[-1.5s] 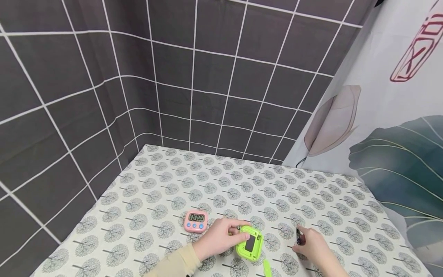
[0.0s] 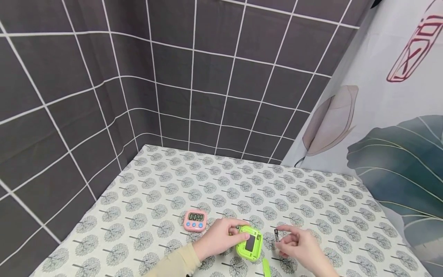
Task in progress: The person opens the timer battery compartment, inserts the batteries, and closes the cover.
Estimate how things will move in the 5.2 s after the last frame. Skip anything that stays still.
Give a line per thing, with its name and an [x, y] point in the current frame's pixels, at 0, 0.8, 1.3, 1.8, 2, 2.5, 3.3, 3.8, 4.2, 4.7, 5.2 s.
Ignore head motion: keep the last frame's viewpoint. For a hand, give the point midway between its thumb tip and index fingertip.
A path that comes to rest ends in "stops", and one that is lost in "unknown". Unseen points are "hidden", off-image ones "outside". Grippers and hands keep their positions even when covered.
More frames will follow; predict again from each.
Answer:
small black battery: [276, 235] [257, 251] [256, 249] [255, 249] [257, 246] [259, 254] [261, 253] [260, 249] [260, 248] stops
left hand: [254, 232] [251, 227] [250, 227] [250, 229] [251, 231] [256, 242] [257, 241] [256, 239] [255, 237] stops
right hand: [279, 238] [259, 254] [256, 253] [256, 252] [257, 250] [256, 250] [258, 251] [259, 247] [259, 246] [263, 261] [261, 268]

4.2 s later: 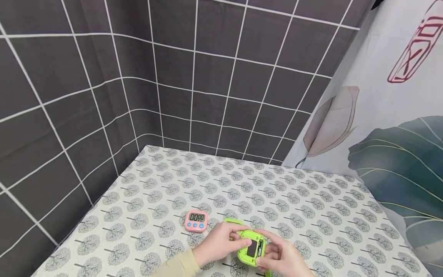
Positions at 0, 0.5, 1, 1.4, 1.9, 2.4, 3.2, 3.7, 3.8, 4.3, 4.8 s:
green battery cover: [267, 273] [267, 273] [266, 262] [266, 263] [267, 265] [266, 265] [260, 242] [257, 244] [258, 243] [259, 246] [260, 249]
right hand: [260, 246] [264, 261] [261, 268] [261, 269] [266, 272] [265, 265] [260, 243] [257, 242] [257, 242] [257, 244] [258, 250]

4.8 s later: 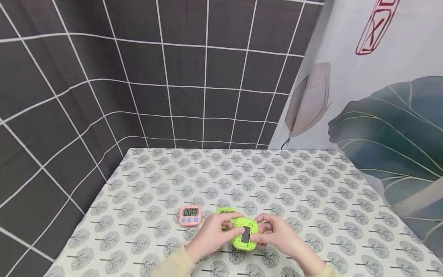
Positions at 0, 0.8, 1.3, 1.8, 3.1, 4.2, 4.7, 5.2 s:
green digital timer: [245, 234] [245, 231] [245, 233] [246, 232] [246, 230] [253, 230] [257, 227] [264, 219]
left hand: [249, 225] [247, 222] [248, 224] [248, 223] [244, 227] [253, 229] [255, 227] [262, 220]
right hand: [254, 233] [256, 233] [256, 233] [256, 232] [256, 226] [258, 231] [261, 229] [268, 221]

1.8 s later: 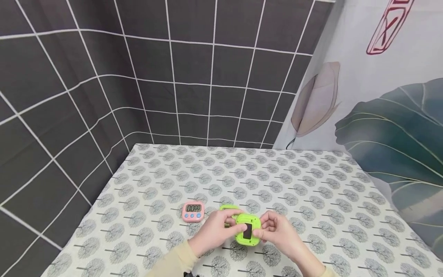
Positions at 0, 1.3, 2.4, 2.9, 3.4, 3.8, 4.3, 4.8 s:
green digital timer: [247, 230] [248, 228] [255, 228] [258, 225] [266, 218] [269, 216] [267, 214] [267, 213]
left hand: [250, 221] [246, 225] [254, 227] [256, 226] [264, 219] [268, 220] [264, 222] [262, 220]
right hand: [258, 231] [257, 225] [260, 229] [263, 228] [270, 220] [275, 219] stops

